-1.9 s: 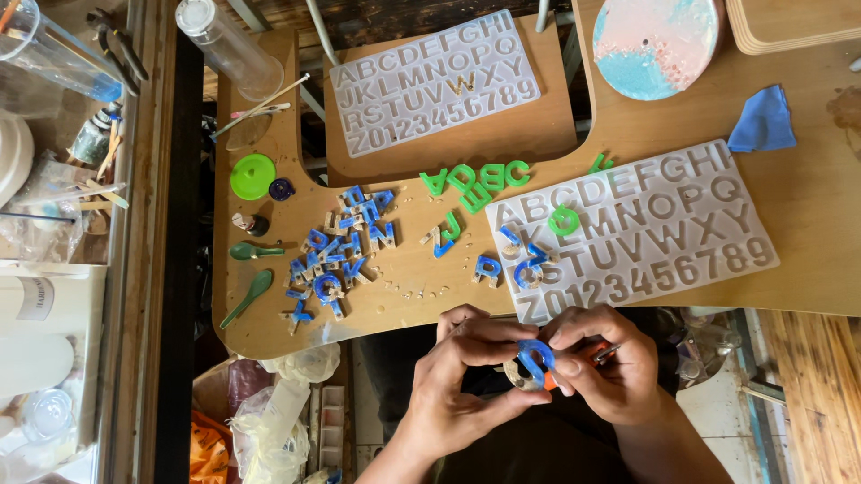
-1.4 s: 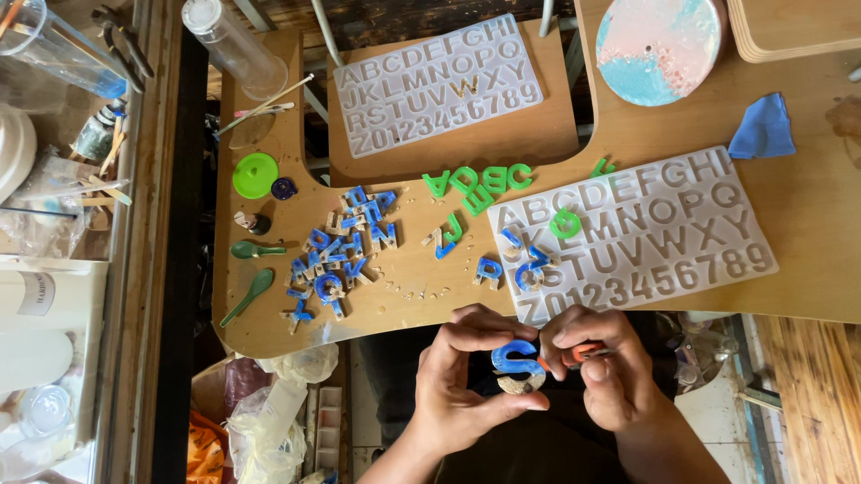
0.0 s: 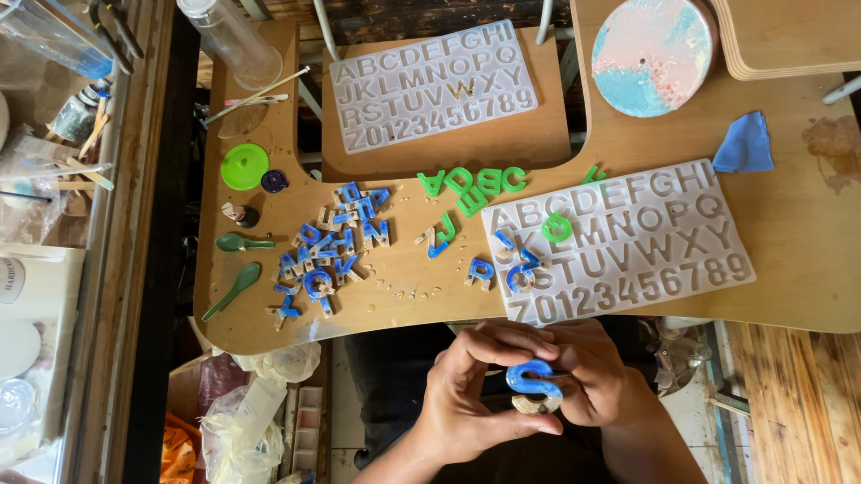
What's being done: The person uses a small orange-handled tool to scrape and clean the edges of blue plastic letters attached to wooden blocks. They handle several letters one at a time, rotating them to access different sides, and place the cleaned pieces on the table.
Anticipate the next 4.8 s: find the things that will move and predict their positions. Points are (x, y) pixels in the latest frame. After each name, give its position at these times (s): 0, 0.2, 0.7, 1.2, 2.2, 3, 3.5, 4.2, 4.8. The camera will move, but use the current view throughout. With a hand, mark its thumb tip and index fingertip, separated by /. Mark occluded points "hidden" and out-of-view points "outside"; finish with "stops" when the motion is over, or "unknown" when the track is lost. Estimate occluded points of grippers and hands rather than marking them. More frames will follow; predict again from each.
blue and beige letter S: (534, 387) (541, 393) (537, 378) (536, 377) (537, 374) (533, 371) (524, 369) (510, 369) (498, 354)
orange-handled utility knife: hidden hidden (586, 379) (588, 382) (591, 376) (585, 375) (572, 377) (534, 380) (581, 370)
left hand: (554, 435)/(521, 363) (561, 444)/(530, 369) (555, 418)/(531, 355) (551, 416)/(534, 349) (537, 407)/(529, 343) (519, 397)/(524, 342) (526, 404)/(525, 338) (514, 404)/(513, 332) (502, 385)/(491, 333)
right hand: (554, 388)/(538, 371) (546, 395)/(527, 373) (572, 402)/(554, 373) (561, 393)/(558, 383) (569, 385)/(556, 384) (562, 380)/(548, 388) (547, 380)/(545, 383) (537, 378)/(534, 369) (557, 381)/(545, 349)

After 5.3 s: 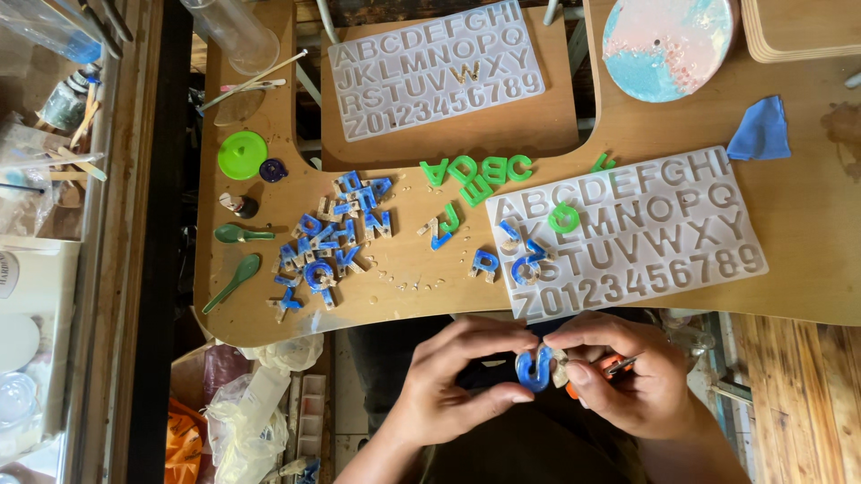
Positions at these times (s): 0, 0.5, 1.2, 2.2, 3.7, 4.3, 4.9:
blue and beige letter S: (541, 367) (526, 352) (500, 346) (515, 360) (519, 367) (518, 353) (521, 356)
orange-handled utility knife: (603, 368) (602, 350) (556, 368) (538, 381) hidden hidden hidden
left hand: (531, 398)/(527, 341) (535, 387)/(531, 322) (501, 378)/(515, 318) (537, 387)/(526, 337) (538, 384)/(528, 346) (539, 390)/(521, 329) (542, 379)/(524, 331)
right hand: (572, 365)/(557, 338) (570, 356)/(580, 341) (560, 386)/(530, 351) (542, 389)/(526, 347) (541, 388)/(522, 344) (543, 372)/(530, 347) (541, 378)/(523, 334)

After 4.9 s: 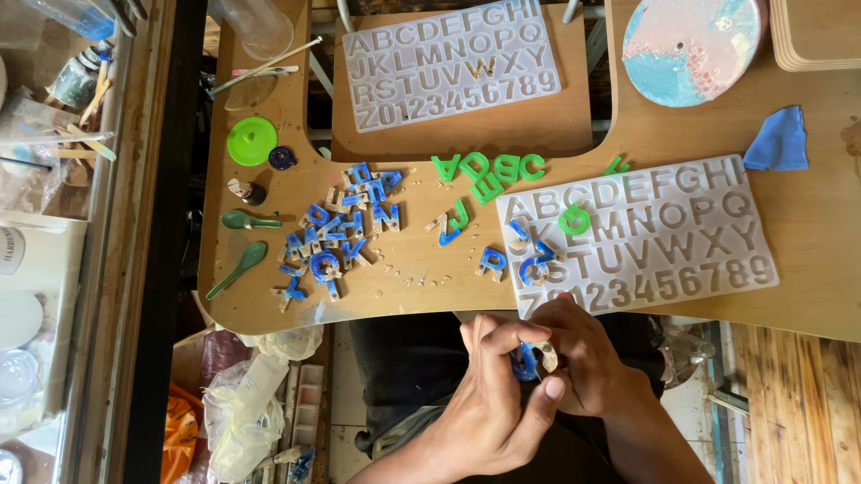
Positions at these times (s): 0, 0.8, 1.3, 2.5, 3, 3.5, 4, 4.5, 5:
blue and beige letter S: (533, 359) (547, 352) (556, 371) (551, 374) (554, 371) (530, 370) (527, 371) (533, 372) (534, 368)
orange-handled utility knife: hidden (603, 356) (624, 365) (618, 366) (622, 377) (624, 371) (661, 346) (677, 353) (685, 356)
left hand: (553, 383)/(537, 334) (564, 372)/(565, 320) (569, 411)/(561, 344) (565, 410)/(551, 339) (559, 413)/(554, 331) (543, 408)/(540, 332) (543, 408)/(538, 338) (549, 408)/(544, 340) (552, 405)/(539, 336)
right hand: (551, 381)/(533, 337) (572, 354)/(572, 354) (592, 363)/(577, 364) (629, 385)/(606, 351) (582, 370)/(581, 343) (645, 392)/(593, 355) (574, 374)/(568, 333) (567, 378)/(570, 336) (585, 367)/(566, 333)

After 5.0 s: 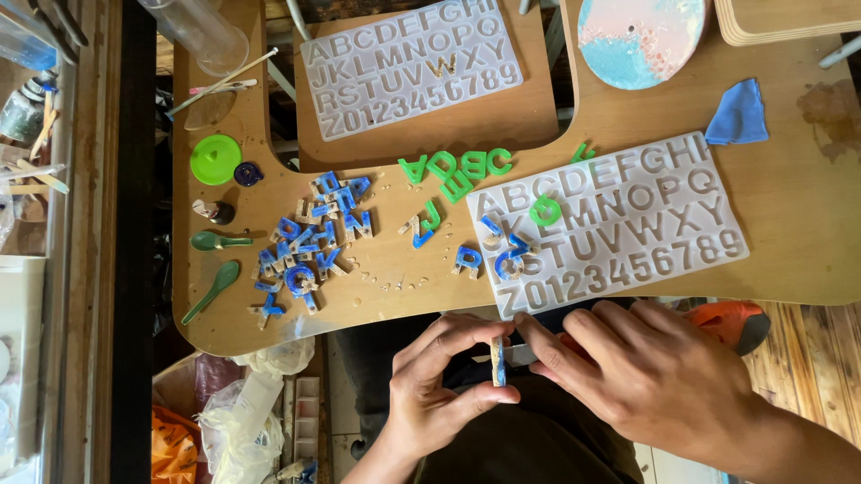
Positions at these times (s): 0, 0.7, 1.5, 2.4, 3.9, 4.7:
blue and beige letter S: (498, 362) (475, 330) (476, 326) (477, 330) (477, 324) (482, 331)
orange-handled utility knife: (646, 336) (558, 349) (534, 370) (535, 370) (559, 350) (542, 369)
left hand: (517, 398)/(501, 329) (452, 347)/(493, 296) (449, 334)/(502, 304) (453, 335)/(501, 315) (440, 312)/(504, 307) (448, 322)/(510, 317)
right hand: (551, 355)/(531, 323) (567, 354)/(558, 365) (525, 374)/(496, 342) (523, 346)/(534, 371) (520, 352)/(510, 305) (489, 361)/(500, 345)

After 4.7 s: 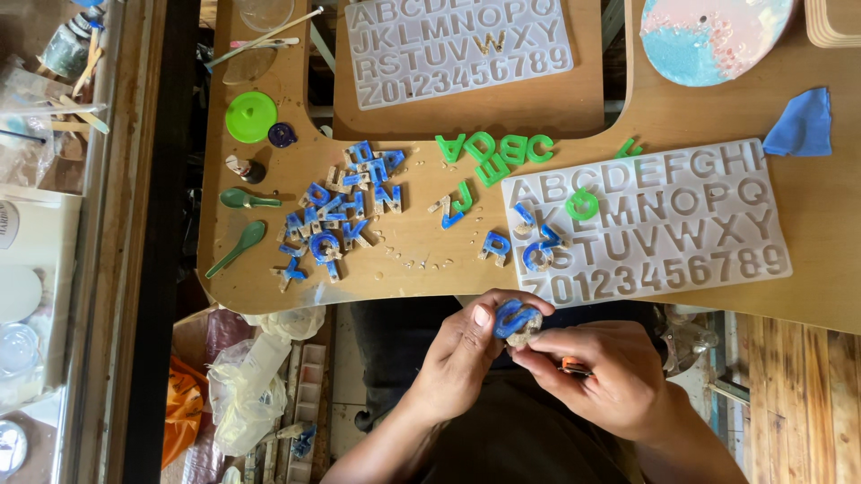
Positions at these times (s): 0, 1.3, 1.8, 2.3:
blue and beige letter S: (517, 321) (541, 358) (549, 340) (546, 336)
orange-handled utility knife: (574, 367) (605, 377) (615, 368) (605, 356)
left hand: (485, 309)/(546, 310) (509, 338)/(560, 349) (523, 325)/(547, 320) (547, 346)/(552, 319)
right hand: (519, 352)/(533, 338) (554, 387)/(556, 325) (571, 366)/(570, 323) (574, 341)/(561, 321)

